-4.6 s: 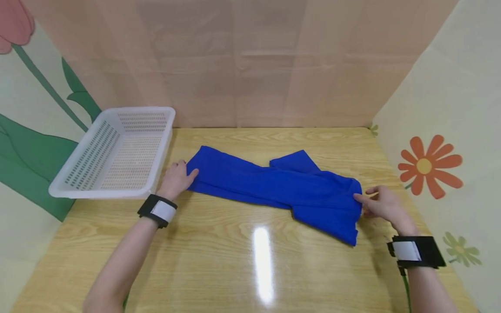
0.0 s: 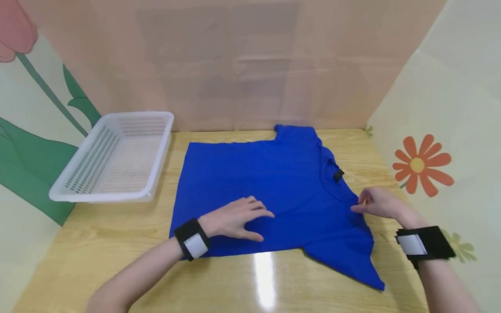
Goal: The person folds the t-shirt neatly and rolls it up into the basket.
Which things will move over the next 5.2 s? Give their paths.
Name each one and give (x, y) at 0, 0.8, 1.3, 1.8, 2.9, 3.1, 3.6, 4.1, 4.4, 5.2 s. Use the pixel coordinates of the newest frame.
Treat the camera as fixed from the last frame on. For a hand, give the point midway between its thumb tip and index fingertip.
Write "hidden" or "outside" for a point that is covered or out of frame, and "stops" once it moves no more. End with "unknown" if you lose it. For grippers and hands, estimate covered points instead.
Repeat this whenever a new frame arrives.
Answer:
blue t-shirt: (270, 191) (265, 191) (266, 190) (266, 190) (276, 201) stops
left hand: (280, 227) (328, 247) (347, 251) (343, 256) (285, 205) (281, 203) (265, 182) (238, 172) unknown
right hand: (370, 214) (361, 219) (359, 207) unknown

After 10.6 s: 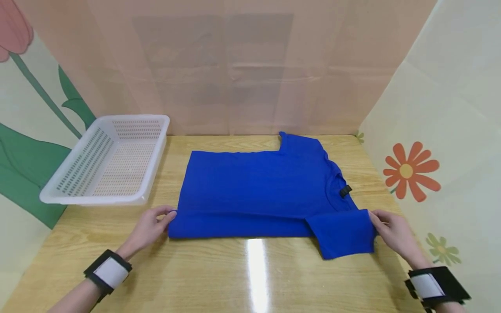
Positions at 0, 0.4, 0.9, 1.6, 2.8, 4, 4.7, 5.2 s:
left hand: (189, 212) (192, 204) (193, 200) (201, 197) (212, 219) (207, 208) (210, 212) (207, 217)
right hand: (380, 216) (373, 210) (368, 208) (376, 211) (355, 191) (367, 214) (342, 210) (341, 211)

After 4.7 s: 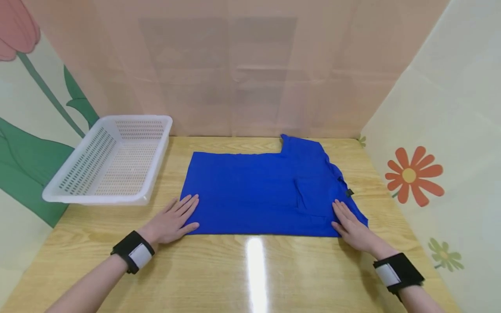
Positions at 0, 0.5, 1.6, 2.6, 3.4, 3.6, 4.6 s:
blue t-shirt: (271, 193) (269, 196) (268, 206) stops
left hand: (211, 213) (208, 218) (203, 191) (204, 165) (204, 165) (202, 166) (197, 162)
right hand: (344, 213) (343, 214) (347, 209) (336, 159) (335, 157) (336, 157) (339, 155)

